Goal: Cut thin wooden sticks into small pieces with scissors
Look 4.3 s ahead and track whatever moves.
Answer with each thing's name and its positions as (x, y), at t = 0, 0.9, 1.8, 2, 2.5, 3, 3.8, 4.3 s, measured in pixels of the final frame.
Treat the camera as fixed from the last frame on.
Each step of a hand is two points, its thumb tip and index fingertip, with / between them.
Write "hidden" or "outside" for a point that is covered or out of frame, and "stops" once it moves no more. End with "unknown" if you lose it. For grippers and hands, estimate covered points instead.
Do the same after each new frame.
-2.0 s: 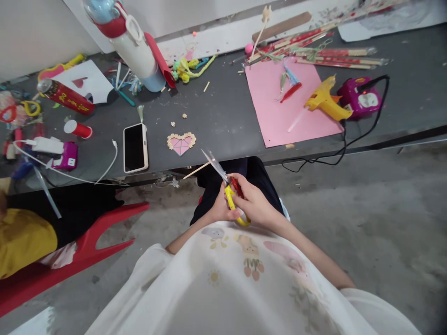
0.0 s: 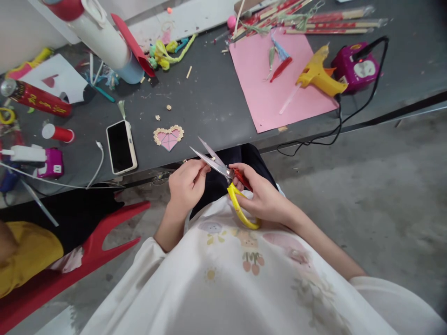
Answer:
scissors with yellow and red handles: (230, 181) (232, 183) (230, 182) (230, 183) (231, 183) (231, 182) (235, 178) (242, 165)
thin wooden stick: (207, 163) (209, 165) (209, 164) (209, 164) (212, 167) (211, 165) (219, 161) (227, 150)
left hand: (207, 167)/(211, 169) (207, 168)/(212, 171) (207, 169)/(213, 171) (208, 169)/(213, 171) (210, 170)/(212, 179) (209, 167)/(211, 177) (220, 164)/(218, 177) (229, 151)/(226, 165)
right hand: (233, 194)/(229, 169) (232, 194)/(229, 171) (233, 195)/(228, 175) (232, 194)/(228, 174) (231, 196)/(230, 171) (234, 195)/(230, 174) (238, 190)/(233, 172) (240, 177)/(240, 156)

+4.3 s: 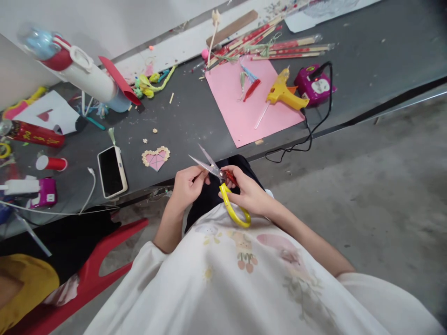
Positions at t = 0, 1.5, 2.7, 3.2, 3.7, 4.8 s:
scissors with yellow and red handles: (223, 181) (226, 169) (219, 166) stops
thin wooden stick: (207, 169) (210, 152) (206, 151) (203, 150) (203, 151) (204, 154)
left hand: (209, 170)/(209, 183) (212, 154)/(210, 167) (206, 153)/(206, 165) stops
right hand: (221, 193)/(221, 173) (222, 176)/(223, 164) (214, 175)/(217, 161) stops

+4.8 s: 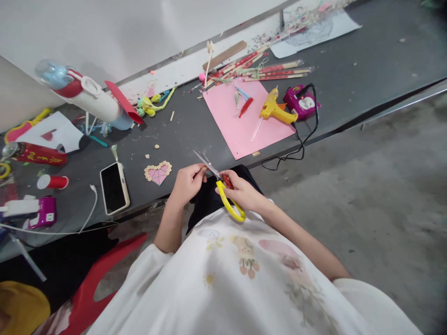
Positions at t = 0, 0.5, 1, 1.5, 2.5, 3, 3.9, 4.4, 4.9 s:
left hand: (206, 169)/(207, 179) (208, 169)/(209, 179) (206, 169)/(207, 180) (205, 169)/(207, 169) (206, 170)/(207, 177) (210, 172)/(211, 180) (211, 172)/(212, 180) (207, 168)/(206, 180) (209, 169)/(208, 182)

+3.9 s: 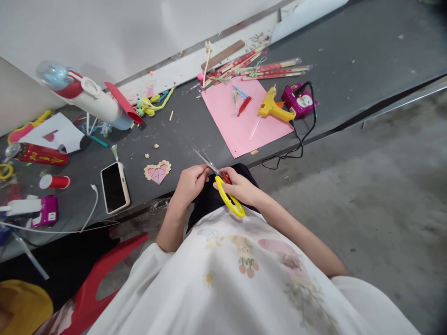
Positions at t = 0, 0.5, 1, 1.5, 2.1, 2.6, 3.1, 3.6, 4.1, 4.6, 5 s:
left hand: (210, 170)/(210, 179) (205, 166)/(205, 178) (207, 167)/(206, 180) (205, 168)/(205, 180) (204, 167)/(203, 179) (203, 167)/(205, 171) (205, 170)/(206, 179) (206, 170)/(207, 179) (202, 168)/(203, 178) (206, 171)/(207, 178) (207, 170)/(207, 179)
right hand: (214, 185)/(217, 175) (215, 187)/(218, 174) (214, 186)/(217, 174) (213, 187)/(216, 175) (213, 188)/(217, 175) (212, 189)/(217, 174) (212, 194)/(216, 176) (215, 191)/(215, 176) stops

